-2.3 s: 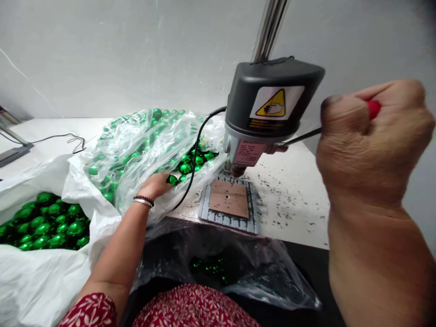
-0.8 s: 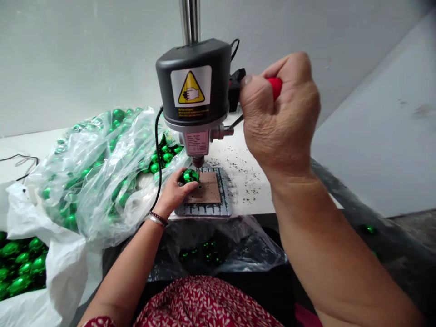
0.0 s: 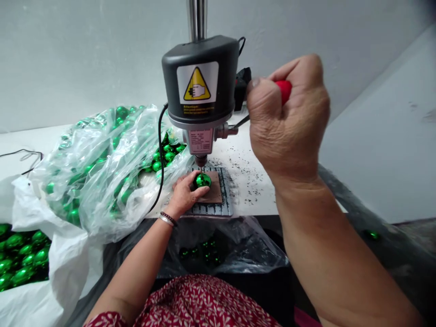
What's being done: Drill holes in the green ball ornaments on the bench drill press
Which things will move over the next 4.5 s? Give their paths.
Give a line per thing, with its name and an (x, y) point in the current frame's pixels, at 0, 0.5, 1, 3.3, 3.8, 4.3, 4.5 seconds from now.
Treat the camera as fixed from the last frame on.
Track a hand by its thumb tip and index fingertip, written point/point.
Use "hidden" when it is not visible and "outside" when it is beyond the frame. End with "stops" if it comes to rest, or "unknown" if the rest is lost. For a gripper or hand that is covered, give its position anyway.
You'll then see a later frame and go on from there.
drill press lever with red knob: (279, 93) (272, 135) (267, 153) hidden hidden (274, 105) (276, 103)
clear plastic bag of green ornaments: (109, 167) (109, 167) (109, 167) (109, 167) (124, 159) (123, 148) (120, 157)
left hand: (207, 188)/(203, 175) (207, 188)/(202, 175) (207, 189)/(202, 176) (107, 195)/(106, 182) (78, 173)/(70, 170) (62, 128)/(57, 115) (68, 169)/(36, 149)
right hand: (253, 77)/(268, 91) (253, 123)/(257, 129) (249, 141)/(254, 148) unknown

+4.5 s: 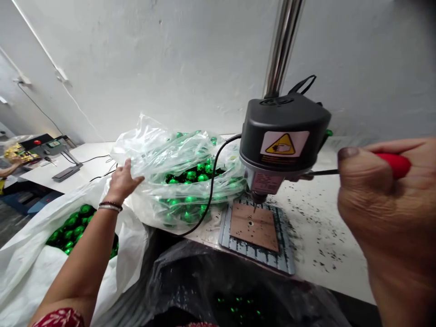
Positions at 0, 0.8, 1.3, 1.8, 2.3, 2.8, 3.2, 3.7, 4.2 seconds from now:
green ball ornament: hidden hidden (195, 210) (173, 198) (233, 227) (238, 215) (244, 214) (249, 215) (244, 211)
drill press lever with red knob: (388, 166) (388, 167) (388, 168) (387, 171) (386, 172) (390, 173) (393, 173) (396, 174) (397, 174)
left hand: (143, 177)/(129, 160) (176, 198)/(181, 202) (197, 221)/(199, 201) (177, 200)/(177, 192) (237, 230)/(232, 218) (244, 218)/(236, 202) (252, 221)/(244, 205) (255, 223)/(248, 206) (251, 217)/(244, 203)

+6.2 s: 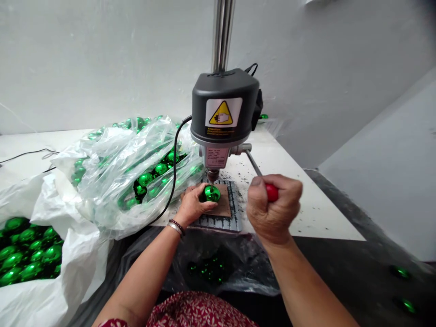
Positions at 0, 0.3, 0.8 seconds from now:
green ball ornament: (211, 194) (210, 194) (192, 210)
drill press lever with red knob: (270, 192) (290, 130) (279, 94)
left hand: (215, 205)/(211, 186) (216, 203)/(212, 189) (198, 219)/(191, 199)
right hand: (254, 181)/(260, 182) (268, 121)/(272, 132) (271, 66)/(264, 101)

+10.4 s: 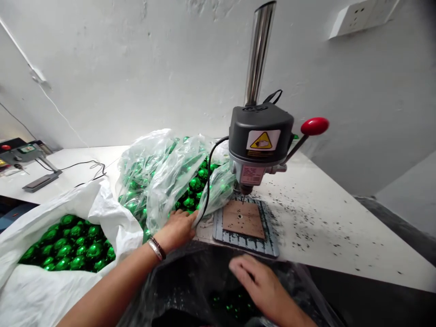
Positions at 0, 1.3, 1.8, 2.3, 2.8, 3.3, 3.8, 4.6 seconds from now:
green ball ornament: hidden (188, 201) (188, 201) (188, 201) (188, 201) (192, 205) (183, 199) (240, 263)
left hand: (193, 234)/(203, 215) (185, 226)/(191, 224) (195, 215)/(201, 204) (198, 217)/(200, 224) (174, 170)/(167, 163) (189, 200)/(187, 195) (193, 206)/(187, 196) (245, 268)/(238, 247)
right hand: (232, 261)/(231, 270) (200, 210)/(205, 203) (209, 195)/(217, 190) (206, 197)/(213, 192) (203, 211)/(207, 205) (201, 225)/(203, 223) (221, 251)/(213, 240) (247, 288)/(249, 255)

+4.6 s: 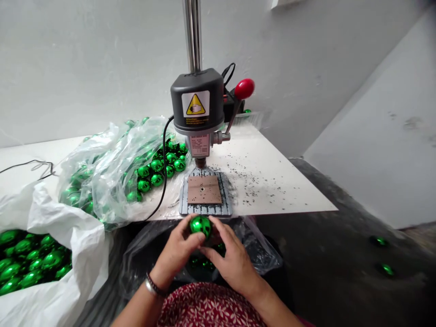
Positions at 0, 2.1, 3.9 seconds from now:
green ball ornament: (200, 227) (202, 182) (203, 184)
left hand: (203, 230)/(200, 215) (206, 190)/(205, 175) (210, 191)/(204, 178)
right hand: (207, 245)/(209, 219) (209, 184)/(201, 176) unknown

